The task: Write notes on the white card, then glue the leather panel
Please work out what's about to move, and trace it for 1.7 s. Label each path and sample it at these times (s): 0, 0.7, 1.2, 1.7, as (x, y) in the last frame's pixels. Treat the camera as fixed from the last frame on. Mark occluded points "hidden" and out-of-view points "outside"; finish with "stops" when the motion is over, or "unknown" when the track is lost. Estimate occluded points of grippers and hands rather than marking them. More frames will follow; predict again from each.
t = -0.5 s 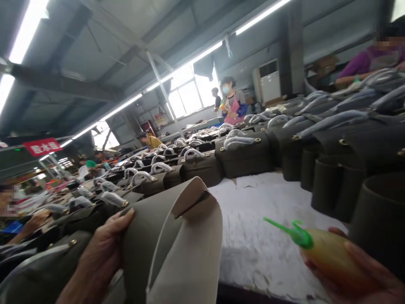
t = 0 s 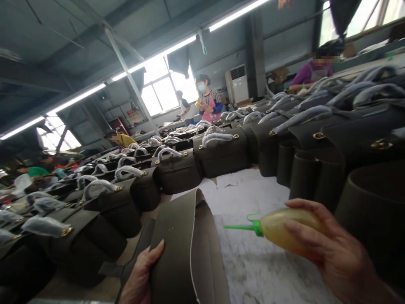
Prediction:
glue squeeze bottle with green nozzle: hidden (246, 213) (246, 224) (250, 234)

